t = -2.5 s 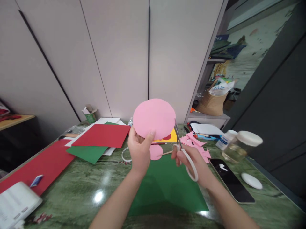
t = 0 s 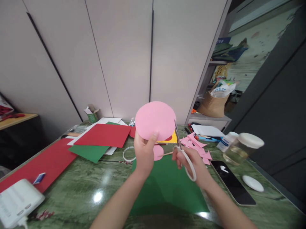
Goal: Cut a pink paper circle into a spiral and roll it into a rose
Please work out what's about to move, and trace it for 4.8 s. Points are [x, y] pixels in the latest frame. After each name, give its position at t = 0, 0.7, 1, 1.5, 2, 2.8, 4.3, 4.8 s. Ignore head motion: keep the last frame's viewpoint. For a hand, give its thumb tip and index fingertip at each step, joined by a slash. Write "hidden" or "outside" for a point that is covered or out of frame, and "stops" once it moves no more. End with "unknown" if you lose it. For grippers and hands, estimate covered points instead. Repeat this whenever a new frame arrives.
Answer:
left hand: [156, 131]/[147, 120] [157, 132]/[147, 120] [155, 131]/[147, 120] [155, 132]/[147, 120] [156, 132]/[147, 121] [154, 132]/[147, 119] [152, 132]/[148, 124] [149, 130]/[146, 124]

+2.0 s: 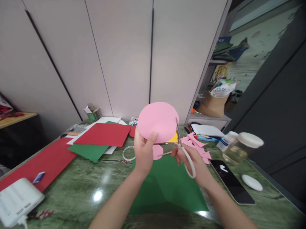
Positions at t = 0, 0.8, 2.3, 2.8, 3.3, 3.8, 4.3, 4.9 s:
left hand: [156, 131]/[148, 120] [154, 131]/[147, 119] [152, 131]/[148, 123] [149, 129]/[146, 123] [149, 131]/[146, 122] [146, 129]/[145, 124] [147, 130]/[145, 123] [145, 128]/[144, 123]
right hand: [176, 150]/[173, 158] [176, 151]/[174, 160] [177, 151]/[175, 159] [176, 150]/[175, 161] [177, 152]/[174, 159] [176, 151]/[175, 162] [176, 152]/[173, 159] [176, 151]/[176, 163]

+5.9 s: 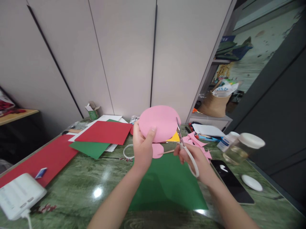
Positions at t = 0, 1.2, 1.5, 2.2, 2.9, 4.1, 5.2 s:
left hand: [154, 127]/[149, 121] [152, 126]/[147, 120] [150, 125]/[144, 120] [152, 127]/[147, 120] [149, 125]/[143, 121] stops

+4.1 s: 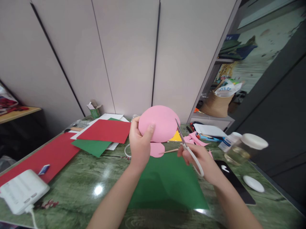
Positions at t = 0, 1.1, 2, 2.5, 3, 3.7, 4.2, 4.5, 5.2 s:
left hand: [153, 124]/[147, 119] [154, 124]/[147, 118] [163, 128]/[154, 115] [160, 127]/[151, 115] [158, 127]/[152, 115] [159, 126]/[152, 116] [158, 126]/[152, 115] [159, 126]/[154, 117] [154, 125]/[150, 120]

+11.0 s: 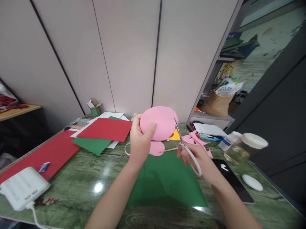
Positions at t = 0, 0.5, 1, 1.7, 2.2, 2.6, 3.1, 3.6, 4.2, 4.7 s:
white-handled scissors: [185, 146] [185, 147] [186, 147] [185, 147] [186, 147] [187, 147] [190, 149] [190, 143] stops
right hand: [181, 150]/[180, 159] [180, 151]/[180, 160] [180, 150]/[180, 159] [179, 151]/[181, 160] [180, 151]/[181, 159] [180, 152]/[184, 160] [187, 154]/[187, 164] [183, 146]/[184, 155] stops

